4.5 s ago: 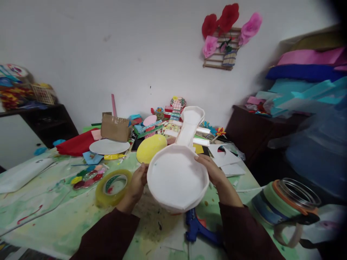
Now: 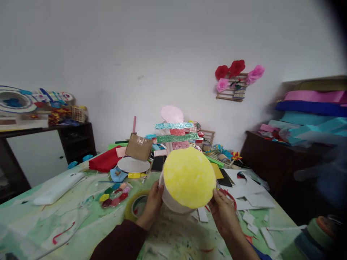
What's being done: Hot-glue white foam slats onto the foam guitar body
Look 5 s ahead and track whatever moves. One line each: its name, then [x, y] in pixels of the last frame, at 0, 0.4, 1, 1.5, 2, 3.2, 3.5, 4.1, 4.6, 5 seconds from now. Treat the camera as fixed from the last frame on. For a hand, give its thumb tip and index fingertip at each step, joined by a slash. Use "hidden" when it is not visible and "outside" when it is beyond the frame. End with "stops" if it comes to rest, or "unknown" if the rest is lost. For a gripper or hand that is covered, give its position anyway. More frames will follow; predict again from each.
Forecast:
white foam guitar body: [172, 202] [168, 203] [168, 206] [169, 208] [168, 204] hidden hidden hidden hidden [192, 222]
colored guitar cutout with yellow body and pink head: [183, 155] [179, 158] [179, 160] [180, 158] [181, 158] [186, 160] [187, 161] [187, 158] [190, 153] [202, 196]
left hand: [164, 184]/[167, 179] [162, 184]/[166, 180] [157, 181]/[165, 179] [160, 181]/[164, 179] [162, 182]/[167, 177] [169, 189]/[172, 182] [173, 193]/[175, 185] [175, 196]/[177, 185] [175, 206]/[181, 188] [178, 154]/[177, 147]
right hand: [213, 188]/[209, 188] [207, 193]/[204, 192] [206, 196]/[207, 208] [208, 196]/[207, 203] [214, 195]/[214, 183] [225, 196]/[216, 185] [228, 197]/[221, 189] [228, 195]/[221, 189] [258, 162]/[249, 162] [253, 153]/[248, 157]

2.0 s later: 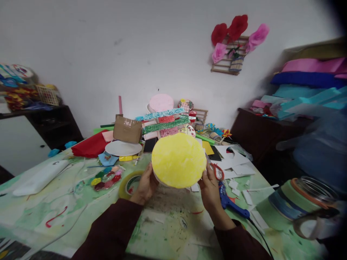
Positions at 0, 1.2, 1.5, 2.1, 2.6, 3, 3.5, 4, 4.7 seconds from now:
white foam guitar body: [161, 181] hidden hidden hidden hidden [184, 195] [188, 196] [190, 208] [169, 145]
colored guitar cutout with yellow body and pink head: [172, 137] [178, 140] [179, 140] [179, 138] [182, 132] [193, 172] [196, 168] [194, 178] [180, 140]
left hand: [154, 162]/[159, 157] [161, 168]/[164, 162] [165, 171]/[168, 164] [168, 174]/[169, 164] [165, 185]/[171, 168] [166, 133]/[165, 126] [178, 149]/[189, 136] [176, 167]/[184, 162] [165, 138]/[163, 139]
right hand: [204, 170]/[205, 159] [215, 169]/[207, 161] [218, 171]/[212, 164] [218, 169]/[212, 163] [249, 137]/[241, 137] [246, 127]/[240, 132] [238, 112]/[236, 114] [222, 117]/[223, 115] [229, 145]/[216, 149]

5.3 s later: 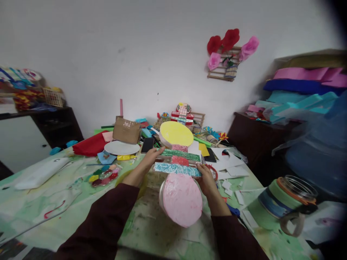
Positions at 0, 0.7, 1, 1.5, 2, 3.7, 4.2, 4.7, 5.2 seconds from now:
white foam guitar body: [167, 160] [166, 163] [165, 159] [166, 162] [167, 163] [170, 163] [169, 162] [168, 164] [171, 151]
left hand: [166, 147]/[166, 152] [163, 152]/[162, 155] [162, 152]/[161, 153] [163, 152]/[162, 152] [163, 151]/[163, 153] [161, 150]/[164, 154] [162, 149]/[165, 156] [163, 151]/[163, 154] [166, 158]/[164, 155]

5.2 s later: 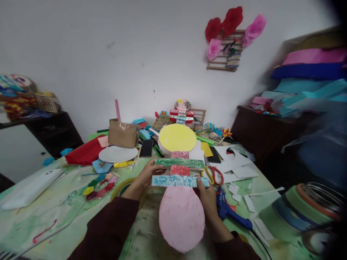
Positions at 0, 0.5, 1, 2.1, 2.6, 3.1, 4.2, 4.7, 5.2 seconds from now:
white foam guitar body: [171, 155] [171, 154] [171, 154] [174, 155] [171, 157] [169, 156] [168, 171] stops

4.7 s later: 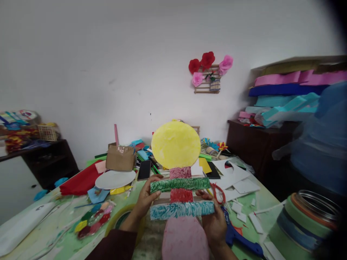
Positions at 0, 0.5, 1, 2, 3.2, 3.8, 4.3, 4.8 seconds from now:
white foam guitar body: [165, 196] [165, 196] [165, 197] [165, 196] [164, 176] [164, 177] hidden hidden
right hand: [213, 201]/[206, 198] [213, 201]/[206, 198] [212, 200]/[206, 199] [210, 198]/[204, 197] [195, 218]/[186, 200] [199, 203]/[198, 199] [205, 200]/[206, 207] [219, 204]/[213, 202]

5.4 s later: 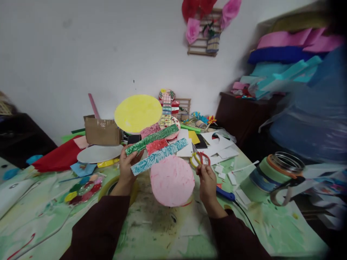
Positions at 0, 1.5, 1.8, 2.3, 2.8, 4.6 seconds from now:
white foam guitar body: hidden [163, 162] [161, 162] [165, 165] [165, 166] [167, 174]
colored guitar cutout with yellow body and pink head: [153, 138] [166, 154] [164, 155] [175, 130] [178, 128] [167, 127]
left hand: [138, 151]/[132, 146] [159, 164]/[153, 160] [158, 166]/[151, 161] [154, 174]/[152, 170] [155, 176]/[153, 172] [158, 184]/[155, 180]
right hand: [203, 164]/[199, 169] [212, 167]/[207, 167] [208, 169]/[208, 174] [216, 153]/[217, 156] [209, 148]/[209, 151] unknown

